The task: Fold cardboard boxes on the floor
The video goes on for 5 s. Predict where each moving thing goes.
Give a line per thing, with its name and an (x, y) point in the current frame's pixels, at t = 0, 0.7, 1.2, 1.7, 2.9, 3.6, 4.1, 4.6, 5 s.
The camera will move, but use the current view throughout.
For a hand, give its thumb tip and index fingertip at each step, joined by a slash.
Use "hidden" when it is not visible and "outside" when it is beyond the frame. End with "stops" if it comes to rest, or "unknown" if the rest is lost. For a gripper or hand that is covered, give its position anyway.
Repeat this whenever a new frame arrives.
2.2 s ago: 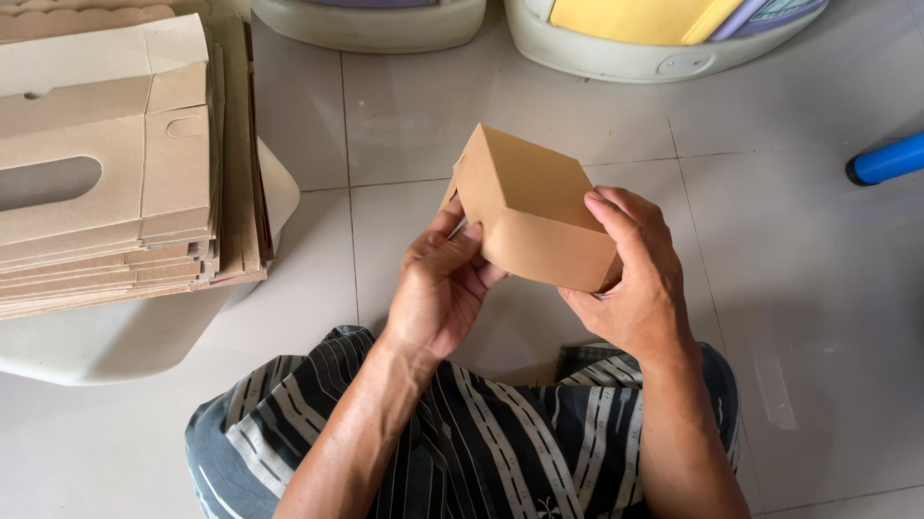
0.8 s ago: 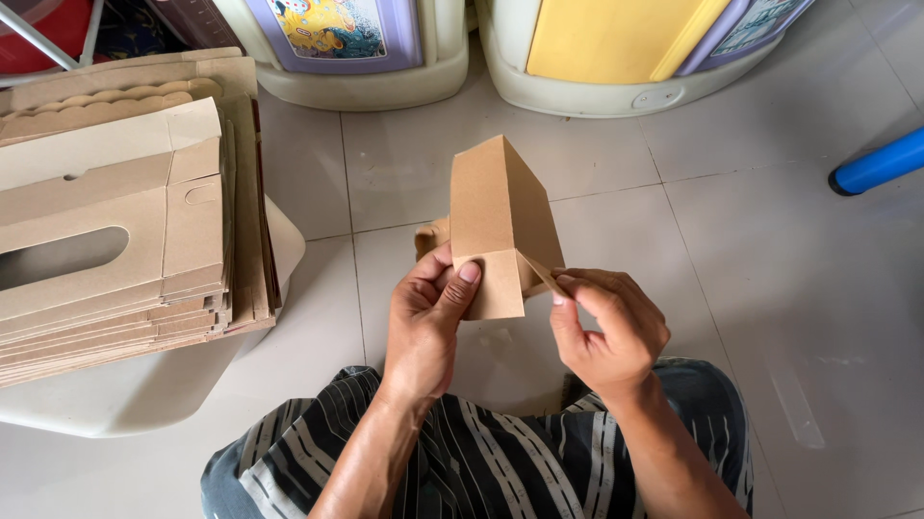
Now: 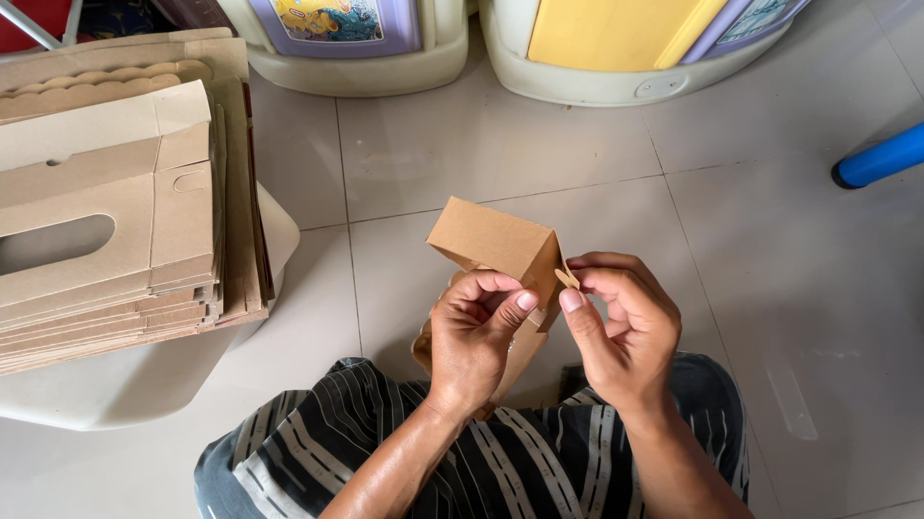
small brown cardboard box with square window: (495, 267) (488, 275) (493, 273) (488, 274) (522, 274) (490, 273) (494, 289) (494, 269) (500, 278)
left hand: (530, 292)/(521, 286) (536, 296)/(528, 298) (534, 296)/(526, 297) (536, 295)/(528, 296) (525, 291)/(539, 274) (445, 245)/(447, 245) (547, 319)/(528, 240) (544, 298)/(539, 271) (545, 301)/(542, 296)
right hand: (567, 287)/(568, 277) (566, 291)/(556, 288) (564, 290)/(556, 289) (559, 288)/(552, 284) (537, 296)/(538, 283) (511, 335)/(533, 248) (556, 273)/(561, 262) (566, 283)/(560, 275) (555, 288)/(553, 284)

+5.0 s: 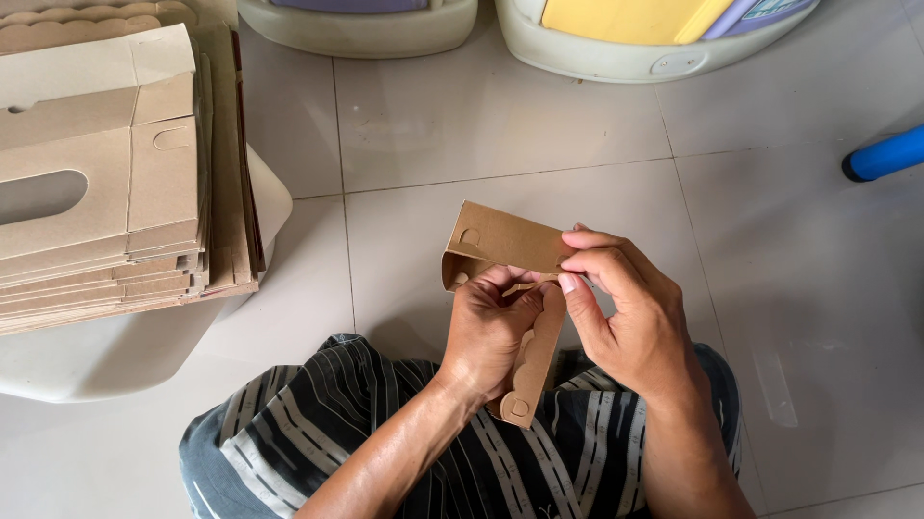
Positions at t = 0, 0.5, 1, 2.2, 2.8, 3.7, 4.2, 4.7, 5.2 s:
small brown cardboard box with square window: (508, 259) (501, 260) (501, 257) (509, 263) (500, 259) (485, 302) (479, 293) (469, 259) (457, 250)
left hand: (552, 286)/(550, 280) (557, 285)/(554, 286) (559, 291)/(555, 290) (554, 290)/(556, 271) (554, 291)/(551, 262) (526, 297)/(527, 288) (544, 284)/(536, 265) (545, 275)/(529, 248) (510, 259)/(495, 222)
right hand: (567, 274)/(566, 269) (578, 269)/(576, 276) (579, 271)/(575, 276) (569, 281)/(564, 274) (572, 275)/(567, 274) (562, 306)/(559, 294) (552, 309)/(555, 287) (522, 316)/(552, 230) (542, 349)/(536, 291)

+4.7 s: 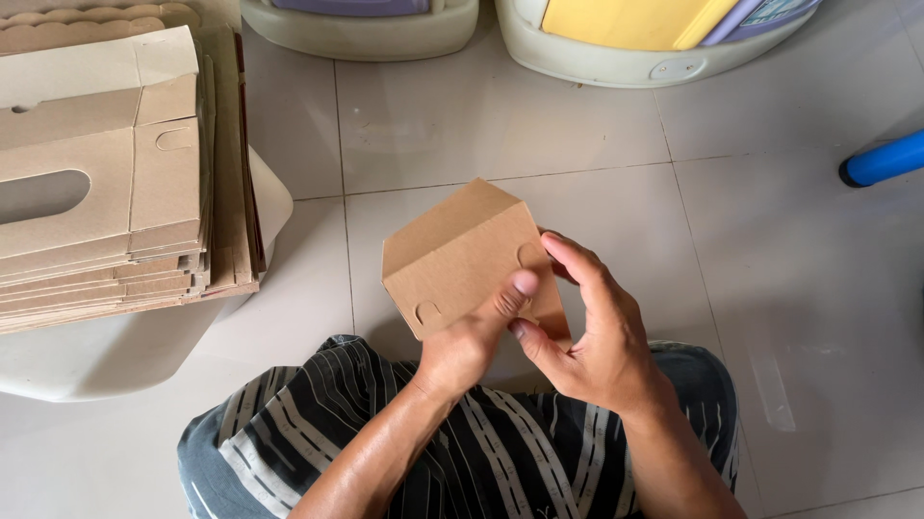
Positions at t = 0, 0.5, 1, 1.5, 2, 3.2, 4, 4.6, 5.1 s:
small brown cardboard box with square window: (469, 262) (457, 253) (513, 304) (535, 261) (545, 257) (589, 257) (577, 236) (542, 226) (542, 217)
left hand: (544, 278)/(528, 252) (509, 262)/(495, 225) (510, 280)/(529, 289) (459, 282)/(464, 231) (500, 286)/(485, 233) (525, 350)/(496, 307) (516, 286)/(495, 206) (517, 274)/(512, 226) (497, 262)/(475, 219)
right hand: (521, 319)/(551, 234) (541, 353)/(536, 294) (551, 359)/(572, 226) (576, 294)/(583, 216) (576, 298)/(594, 231) (591, 319)/(644, 240) (586, 290)/(613, 215) (592, 222)/(548, 227) (572, 239)/(586, 188)

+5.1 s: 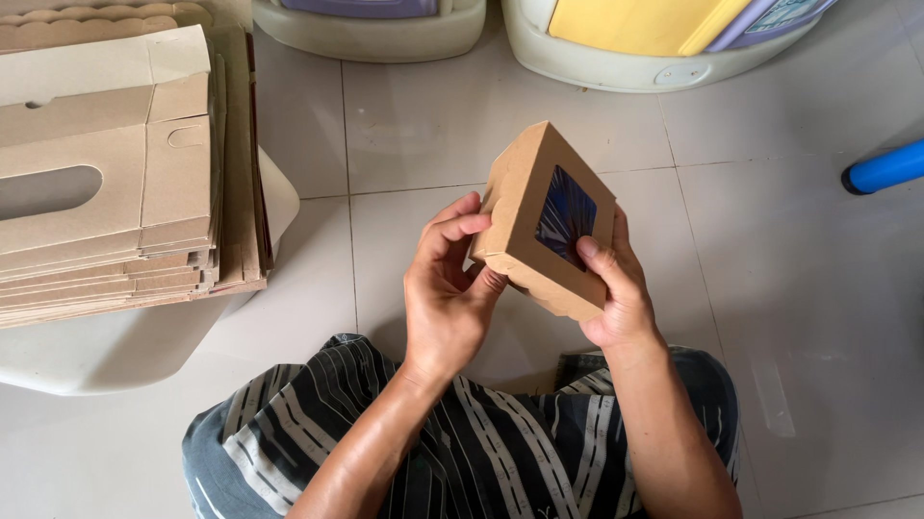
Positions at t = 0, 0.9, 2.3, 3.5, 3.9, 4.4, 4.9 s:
small brown cardboard box with square window: (549, 219) (551, 251) (544, 302) (540, 288) (563, 236) (546, 219) (606, 174)
left hand: (504, 262)/(483, 220) (543, 312)/(519, 231) (560, 340)/(565, 264) (462, 238)/(483, 199) (444, 242)/(470, 194) (471, 236)/(458, 196) (483, 253)/(474, 220)
right hand: (578, 241)/(592, 190) (555, 306)/(641, 201) (553, 325)/(565, 283) (600, 252)/(583, 199) (630, 226)/(615, 191) (605, 211)/(604, 213) (628, 179)/(646, 199)

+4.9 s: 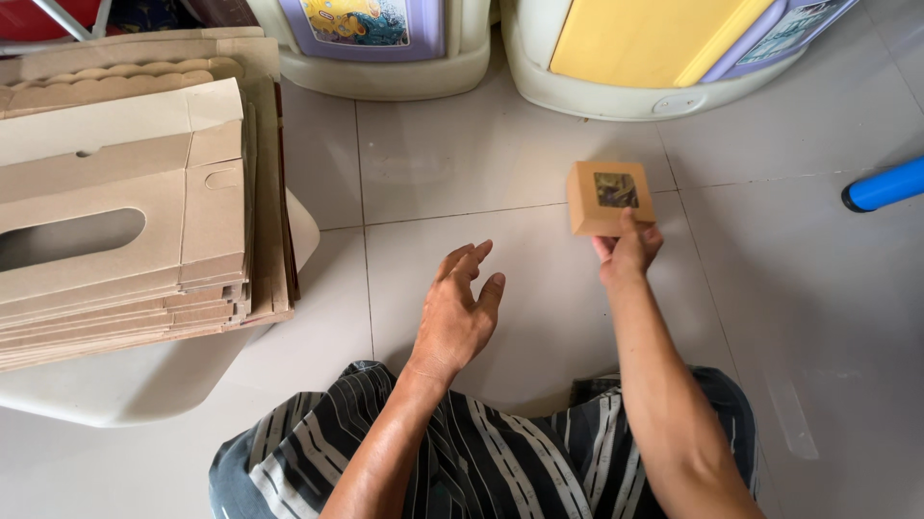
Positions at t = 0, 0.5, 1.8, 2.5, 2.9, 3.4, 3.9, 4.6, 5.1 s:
small brown cardboard box with square window: (611, 198) (663, 156) (641, 153) stops
flat cardboard box blank with oval window: (110, 195) (110, 195) (110, 195) (421, 135) (416, 202) (513, 300) (490, 298) (481, 289) (501, 237)
left hand: (497, 277)/(487, 246) (500, 286)/(491, 258) (427, 180)/(416, 157) (381, 185)/(336, 174) (362, 202)/(289, 184) (457, 268)/(449, 249) (472, 314)/(442, 267) (491, 336)/(477, 279) (371, 247)/(405, 251)
right hand: (632, 201)/(651, 220) (694, 160)/(707, 182) (480, 203)/(498, 175) (515, 207)/(503, 204) (515, 313)/(506, 302) (562, 299)/(599, 245) (522, 293)/(545, 269) (499, 288)/(516, 272) (476, 311)/(468, 308)

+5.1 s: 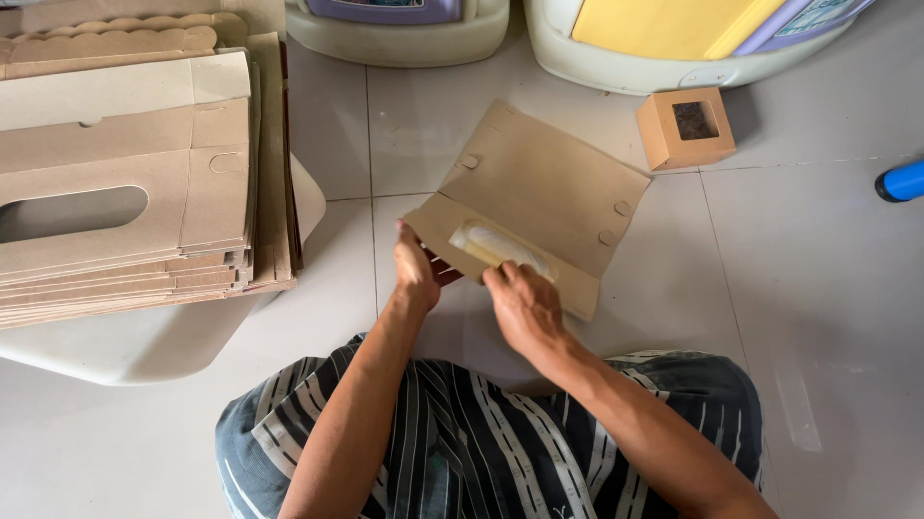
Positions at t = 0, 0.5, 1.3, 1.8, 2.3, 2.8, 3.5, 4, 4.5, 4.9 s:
flat cardboard box blank with oval window: (531, 213) (526, 217) (535, 216) (534, 216) (534, 216) (536, 214) (530, 249) (528, 256) (525, 255) (511, 258)
left hand: (402, 219)/(433, 224) (414, 256)/(386, 238) (493, 256)/(460, 233) (502, 281)/(464, 236) (436, 241)/(408, 216) (430, 222)/(417, 221) (488, 250)/(465, 211) (508, 307)/(478, 237) (503, 318)/(480, 239) (456, 245)/(416, 221)
right hand: (503, 287)/(495, 283) (485, 315)/(476, 299) (500, 289)/(500, 263) (512, 294)/(537, 274) (525, 307)/(537, 279) (503, 304)/(511, 275) (536, 269)/(569, 233) (531, 277)/(564, 246) (533, 278)/(563, 247) (518, 298)/(542, 263)

